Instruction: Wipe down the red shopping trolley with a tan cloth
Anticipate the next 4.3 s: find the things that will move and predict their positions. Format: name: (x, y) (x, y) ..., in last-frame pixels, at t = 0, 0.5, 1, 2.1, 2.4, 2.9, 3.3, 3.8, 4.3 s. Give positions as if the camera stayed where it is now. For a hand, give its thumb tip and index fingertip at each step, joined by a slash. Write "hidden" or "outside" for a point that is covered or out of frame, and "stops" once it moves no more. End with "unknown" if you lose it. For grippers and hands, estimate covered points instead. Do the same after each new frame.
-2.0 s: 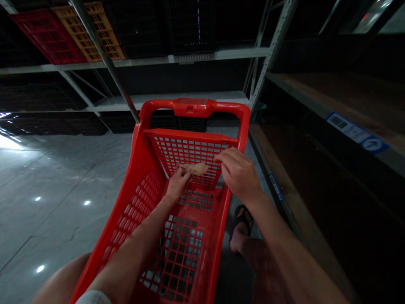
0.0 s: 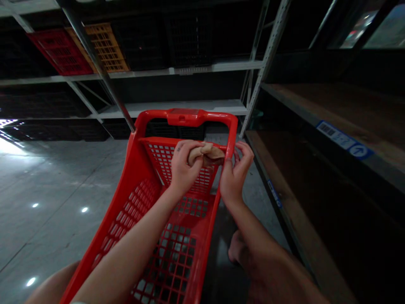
red shopping trolley: (174, 198) (177, 197) (163, 212) (139, 227) (143, 223) (154, 200) (154, 195) (148, 207) (161, 195)
tan cloth: (208, 154) (235, 116) (216, 182) outside (190, 288) (112, 282) (151, 264) (156, 274) (168, 265)
left hand: (198, 157)/(203, 149) (232, 120)/(243, 115) (204, 186)/(228, 176) outside (182, 300)/(209, 282) (103, 303)/(129, 276) (174, 294)/(182, 264) (146, 283)/(154, 263) (154, 276)/(157, 253)
right hand: (231, 159)/(235, 145) (225, 160)/(229, 147) (220, 165)/(218, 147) (194, 249)/(188, 225) (196, 246)/(189, 225) (193, 246)/(192, 216) (197, 246)/(194, 215) (173, 273)/(175, 238) (184, 278)/(173, 263)

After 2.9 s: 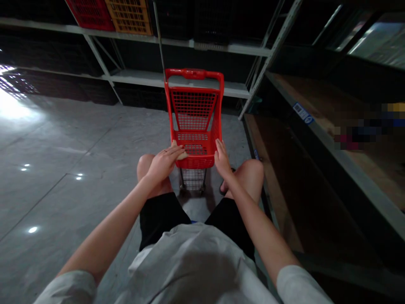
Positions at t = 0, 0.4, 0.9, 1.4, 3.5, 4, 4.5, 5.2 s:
tan cloth: (180, 153) (196, 151) (197, 157) (203, 154) hidden (235, 153) (227, 152) (230, 166)
left hand: (177, 160)/(187, 152) (208, 159)/(210, 153) (193, 159)/(194, 155) (194, 162)/(194, 153) (216, 171)/(211, 170) (216, 161)/(219, 159) (190, 137)/(186, 138) (216, 144)/(213, 145)
right hand: (215, 150)/(214, 139) (216, 150)/(215, 139) (206, 156)/(206, 144) (210, 159)/(205, 153) unknown

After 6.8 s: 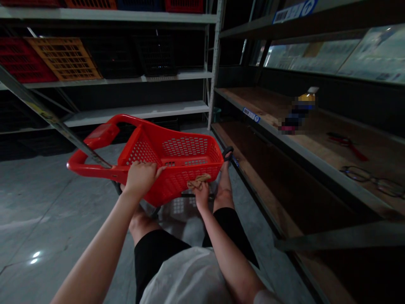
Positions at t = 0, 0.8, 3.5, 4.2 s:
tan cloth: (199, 181) (194, 192) (184, 193) (172, 194)
left hand: (162, 166)/(153, 171) (175, 169)/(168, 170) (163, 174)/(156, 175) (165, 171)/(159, 173)
right hand: (196, 186)/(196, 183) (193, 190)/(193, 190) (187, 192)/(185, 188) (174, 193)/(172, 187)

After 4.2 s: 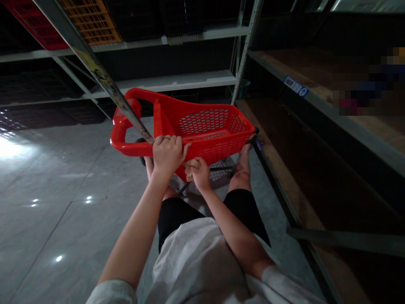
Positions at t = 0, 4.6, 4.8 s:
red shopping trolley: (189, 135) (178, 121) (183, 123)
tan cloth: (191, 168) (224, 116) (221, 148)
left hand: (188, 144)/(181, 146) (215, 126)/(213, 130) (196, 120)/(203, 114)
right hand: (193, 168)/(192, 162) (218, 136)/(224, 119) (229, 135)/(228, 123)

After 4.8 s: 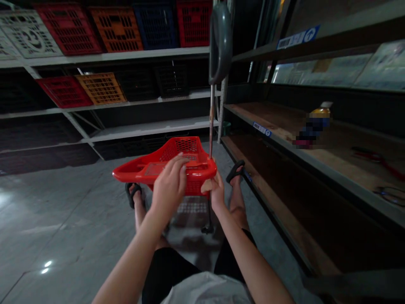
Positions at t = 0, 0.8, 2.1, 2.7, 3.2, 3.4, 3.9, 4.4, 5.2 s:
red shopping trolley: (172, 166) (174, 170) (181, 174) (186, 173) (187, 170) (188, 171) (183, 174) (176, 172) (174, 172)
tan cloth: (208, 185) (194, 169) (225, 158) (204, 176) (239, 150) (233, 157) (221, 173) (220, 154) (211, 166)
left hand: (182, 166)/(187, 160) (156, 167)/(158, 177) (164, 181)/(163, 196) (178, 183)/(184, 195) (184, 184)/(194, 184) (193, 183)/(199, 187) (172, 175)/(185, 183) (200, 165)/(203, 170) (189, 168)/(191, 173)
right hand: (214, 173)/(211, 162) (182, 185)/(170, 169) (219, 164)/(212, 157) (181, 183)/(174, 179) (248, 151)/(239, 151) (235, 166)/(225, 159) (229, 186)/(215, 174) (225, 163)/(215, 159) (200, 178)/(195, 167)

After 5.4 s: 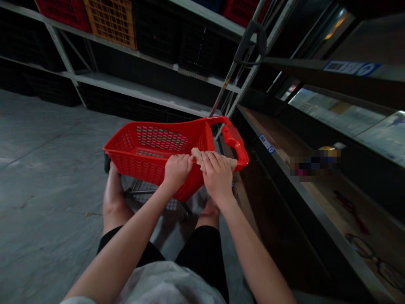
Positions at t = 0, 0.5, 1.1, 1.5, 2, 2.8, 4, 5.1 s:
red shopping trolley: (171, 154) (170, 151) (176, 155) (178, 157) (184, 157) (195, 160) (189, 164) (189, 163)
tan cloth: (214, 160) (206, 153) (208, 134) (211, 161) (188, 194) (199, 194) (187, 185) hidden
left hand: (191, 157)/(188, 163) (192, 159)/(189, 165) (200, 169)/(192, 170) (203, 168)/(194, 167) (189, 166)/(181, 168) (205, 172)/(202, 169) (171, 180)/(162, 179) (172, 177)/(163, 174)
right hand: (203, 166)/(200, 153) (205, 149)/(201, 148) (210, 130)/(210, 129) (219, 160)/(216, 160) (190, 199)/(187, 200) (197, 199)/(193, 194) (185, 190)/(186, 181) unknown

